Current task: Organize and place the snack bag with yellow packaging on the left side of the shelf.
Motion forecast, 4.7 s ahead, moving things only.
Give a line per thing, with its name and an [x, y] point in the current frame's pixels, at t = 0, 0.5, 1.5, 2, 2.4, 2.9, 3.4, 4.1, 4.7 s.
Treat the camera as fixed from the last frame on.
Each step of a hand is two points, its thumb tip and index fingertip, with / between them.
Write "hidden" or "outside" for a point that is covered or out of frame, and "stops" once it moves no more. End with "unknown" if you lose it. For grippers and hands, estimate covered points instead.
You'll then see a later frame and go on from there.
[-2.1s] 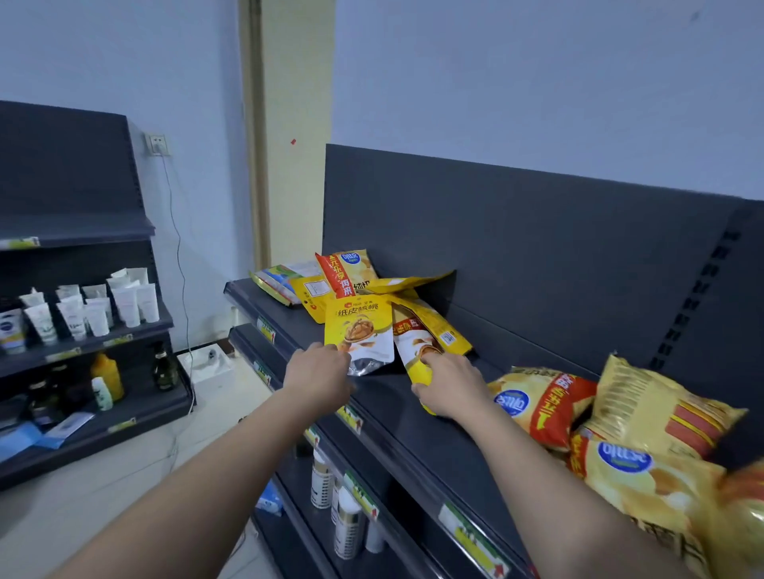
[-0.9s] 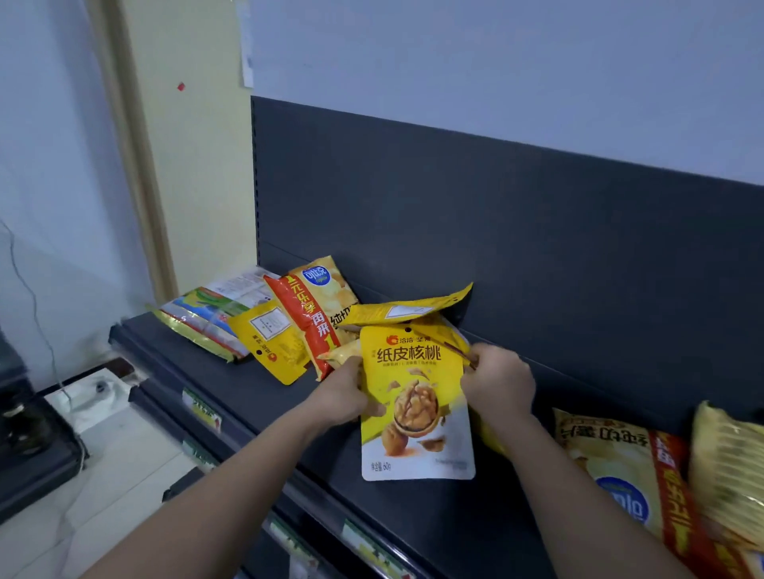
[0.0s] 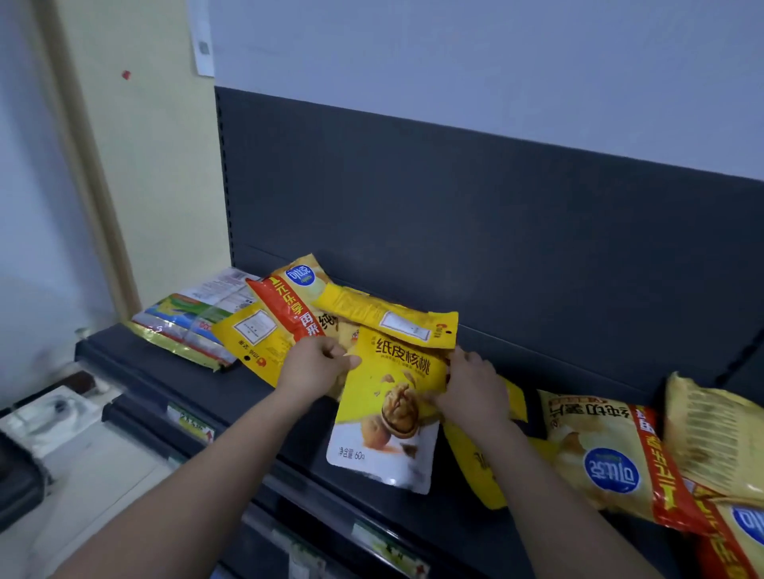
yellow walnut pouch: [392, 409] [399, 472] [407, 471] stops
yellow walnut pouch: [388, 318] [382, 326] [428, 354] stops
yellow walnut pouch: [477, 466] [488, 436] stops
yellow and red potato chip bag: [344, 346] [334, 354] [314, 292] [305, 299] [303, 301] [319, 309] [323, 308] [421, 277] outside
gold-edged rice cracker bag: [195, 315] [195, 315] [195, 315] [200, 307] [227, 218] [254, 277] [247, 296] [314, 225] [630, 331]
left hand: [357, 359]/[338, 369] [320, 320]/[309, 333] [224, 345]/[200, 315] [203, 315]/[186, 334] [195, 263]/[209, 245] [243, 307]/[252, 307] [254, 319]/[226, 338] [295, 278]/[272, 258] [543, 376]/[514, 334]
right hand: [419, 388]/[448, 349] [351, 404]/[385, 336] [310, 311]/[342, 295] [302, 315]/[337, 299] [299, 317]/[337, 300] [312, 325]/[352, 317] [321, 328]/[350, 315] [401, 310]/[445, 299] outside

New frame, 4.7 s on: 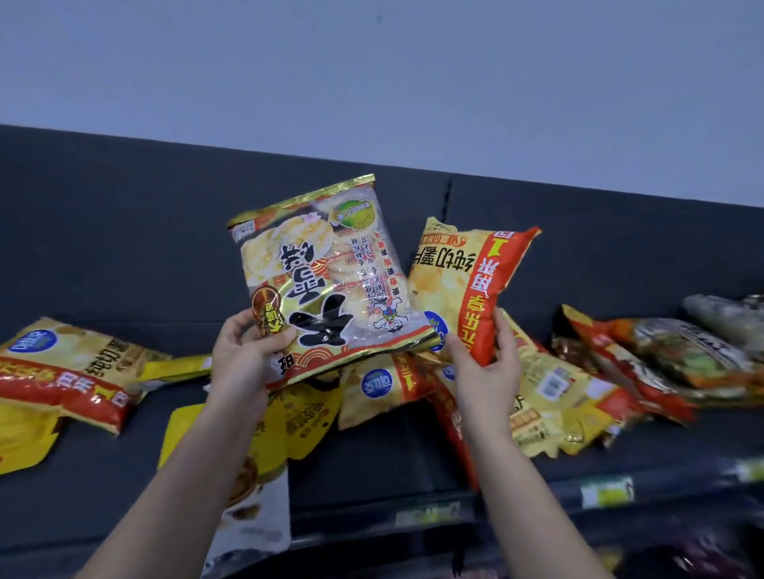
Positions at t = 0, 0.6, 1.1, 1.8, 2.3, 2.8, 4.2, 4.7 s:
yellow and red potato chip bag: [466, 286] [709, 327] outside outside outside outside [424, 332] [413, 351]
gold-edged rice cracker bag: [331, 281] [600, 306] [685, 290] outside outside outside hidden hidden
left hand: [297, 334]/[270, 311] [542, 342]/[510, 316] [639, 312]/[609, 290] [739, 303]/[709, 286] outside/[747, 306] outside/[749, 279] [422, 340]/[407, 349] [418, 340]/[374, 349]
right hand: [446, 332]/[487, 304] [704, 371]/[762, 348] outside outside outside outside [476, 346]/[468, 321] [428, 338]/[420, 304]

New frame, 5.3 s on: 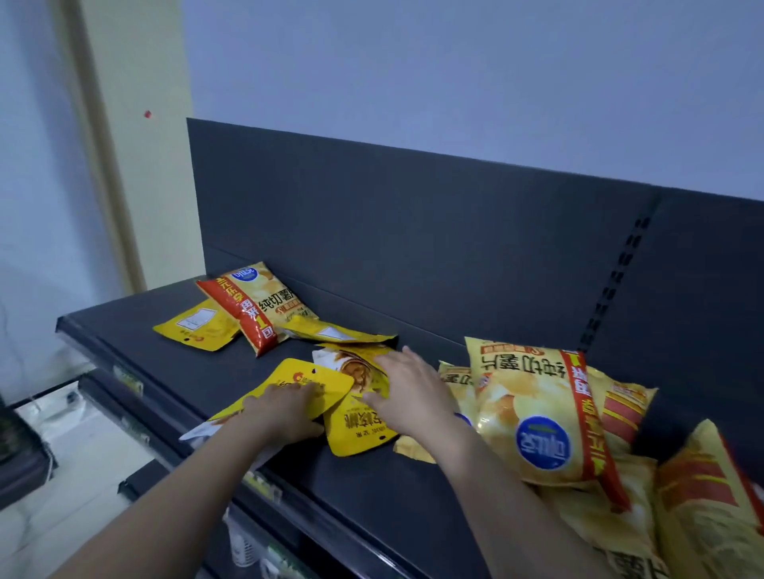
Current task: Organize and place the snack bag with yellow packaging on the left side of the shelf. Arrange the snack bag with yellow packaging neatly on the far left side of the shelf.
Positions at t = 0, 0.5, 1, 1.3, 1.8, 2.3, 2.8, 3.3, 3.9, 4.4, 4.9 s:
yellow walnut pouch: [272, 400] [258, 372] [248, 374] [248, 374] [248, 374] [248, 374] [248, 374] [248, 374] [248, 374] [223, 361] [236, 368]
yellow walnut pouch: [199, 324] [199, 324] [199, 324] [199, 324] [199, 324] [199, 324] [199, 324] [199, 324] [199, 324] [216, 313] [218, 309]
yellow walnut pouch: [334, 332] [317, 332] stops
yellow walnut pouch: [356, 400] [356, 400] [356, 400] [356, 400] [356, 400] [356, 400] [356, 400] [345, 395] [391, 417] stops
yellow and red potato chip bag: [540, 412] [540, 412] [540, 412] [540, 412] [540, 412] [534, 430] [514, 401] [502, 397] [538, 401] stops
yellow and red potato chip bag: [255, 304] [255, 304] [253, 302] [262, 296] [357, 251] [634, 329] [639, 406] [663, 411] [663, 411] hidden hidden
left hand: [326, 427]/[319, 378] [292, 360]/[289, 345] [251, 295]/[223, 299] [252, 302]/[244, 304] [303, 260]/[306, 251] [514, 409]/[505, 347] [498, 435]/[495, 355] [429, 411]/[430, 356] [224, 356]/[224, 331] [191, 345]/[185, 317] [173, 330]/[188, 330]
right hand: [361, 387]/[374, 347] [336, 345]/[339, 320] [326, 359]/[328, 350] [321, 358]/[326, 351] [318, 277]/[382, 250] [629, 348]/[708, 339] [670, 427]/[672, 428] [511, 370]/[551, 338] [285, 385]/[287, 343] [256, 369]/[242, 352] [239, 342]/[274, 346]

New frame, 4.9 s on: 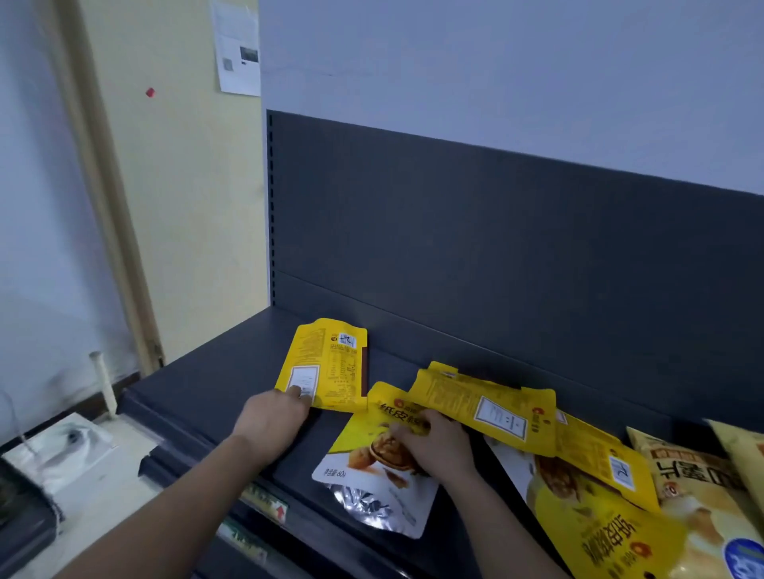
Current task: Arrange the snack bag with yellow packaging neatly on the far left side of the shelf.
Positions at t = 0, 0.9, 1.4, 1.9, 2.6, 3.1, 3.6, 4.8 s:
yellow walnut pouch: [382, 456] [333, 396] [326, 347] [321, 341] [328, 303] [336, 302] [336, 308] [331, 307]
yellow walnut pouch: [325, 364] [332, 284] [323, 278] [352, 273] [361, 259] stops
yellow walnut pouch: [487, 409] [487, 409] [487, 409] [487, 409] [487, 409] [487, 409] [487, 409] [421, 386]
left hand: [286, 405]/[298, 399] [305, 249]/[313, 249] [291, 282]/[279, 286] [313, 281]/[308, 286] [307, 296]/[306, 294] [321, 291]/[321, 294] [315, 298]/[315, 291] [312, 295]/[317, 293]
right hand: [387, 422]/[413, 416] [369, 354]/[367, 345] [376, 313]/[369, 307] [383, 311]/[385, 329] [378, 289]/[377, 303] [386, 296]/[383, 310] [397, 334]/[416, 329] [423, 395]/[413, 372]

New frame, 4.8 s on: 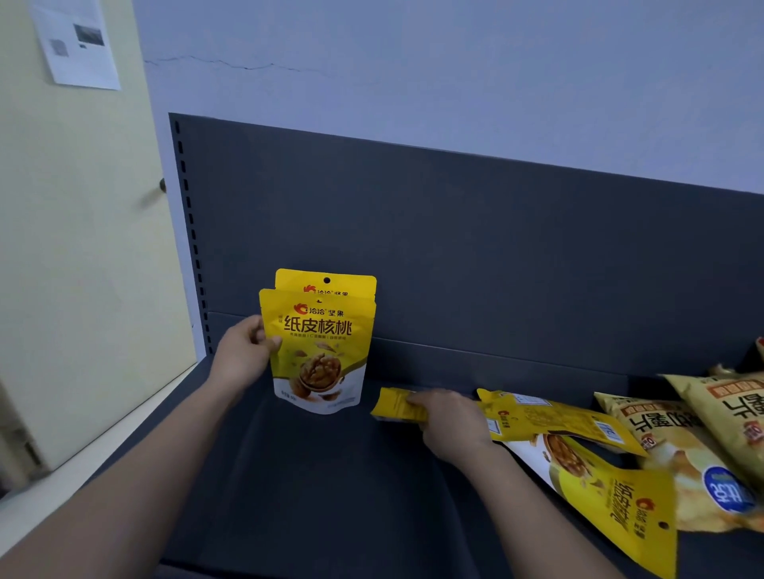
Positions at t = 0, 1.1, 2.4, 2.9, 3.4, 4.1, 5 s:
yellow walnut pouch: [318, 351] [312, 318] stops
yellow walnut pouch: [424, 409] [432, 416] [328, 411] [294, 400] [300, 361] [314, 335] [314, 335]
yellow herbal walnut pouch: [561, 419] [561, 419] [462, 419] [418, 432] [354, 456] [284, 450] [250, 480]
yellow walnut pouch: [603, 489] [603, 489] [603, 489] [603, 489] [603, 489] [603, 489] [554, 482]
left hand: [277, 336]/[283, 333] [369, 400]/[383, 388] [302, 423]/[301, 397] [250, 376]/[262, 366] [271, 361]/[283, 354] [237, 372]/[264, 393] [262, 396]/[271, 382]
right hand: [430, 419]/[410, 396] [460, 348]/[463, 369] [495, 344]/[485, 352] [472, 368]/[470, 374] [416, 373]/[412, 373] [354, 359]/[347, 358] [466, 450]/[496, 422]

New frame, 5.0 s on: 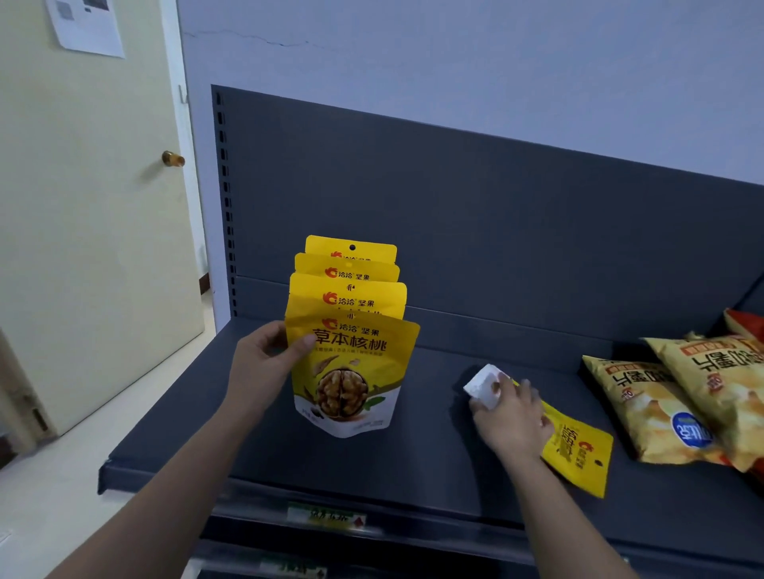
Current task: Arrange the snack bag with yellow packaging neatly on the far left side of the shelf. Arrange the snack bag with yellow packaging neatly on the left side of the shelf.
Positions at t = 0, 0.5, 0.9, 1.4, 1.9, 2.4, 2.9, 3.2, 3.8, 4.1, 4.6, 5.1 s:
yellow herbal walnut pouch: [349, 370] [348, 385] [373, 385] [386, 384] [386, 385] [367, 348] [367, 348] [367, 348] [367, 348] [367, 348] [367, 348] hidden
yellow walnut pouch: [547, 430] [486, 437] [461, 430] [477, 398] [452, 412] [350, 403] [343, 392] [343, 392] [362, 399] [362, 399] [362, 399] hidden
yellow and red potato chip bag: [719, 388] [719, 388] [719, 388] [719, 388] [719, 388] [719, 388] [719, 388] [719, 388] [719, 388] [719, 388] [719, 388] [752, 383]
left hand: [315, 336]/[317, 328] [321, 338]/[304, 325] [320, 353]/[304, 339] [321, 352]/[305, 342] [321, 352]/[309, 348] [288, 352]/[288, 386] [286, 378]/[300, 384] [284, 376]/[295, 381] [364, 335]/[340, 287] [484, 419]/[484, 361] [608, 424]/[601, 383] [660, 415]/[622, 401]
right hand: [475, 397]/[500, 375] [479, 411]/[493, 408] [519, 433]/[549, 412] [537, 354]/[532, 358] [451, 349]/[423, 345] [335, 325]/[313, 319] [381, 360]/[421, 328] [399, 368]/[408, 382] [453, 379]/[459, 365] [559, 405]/[567, 370] [707, 443]/[727, 406] [705, 404]/[730, 356]

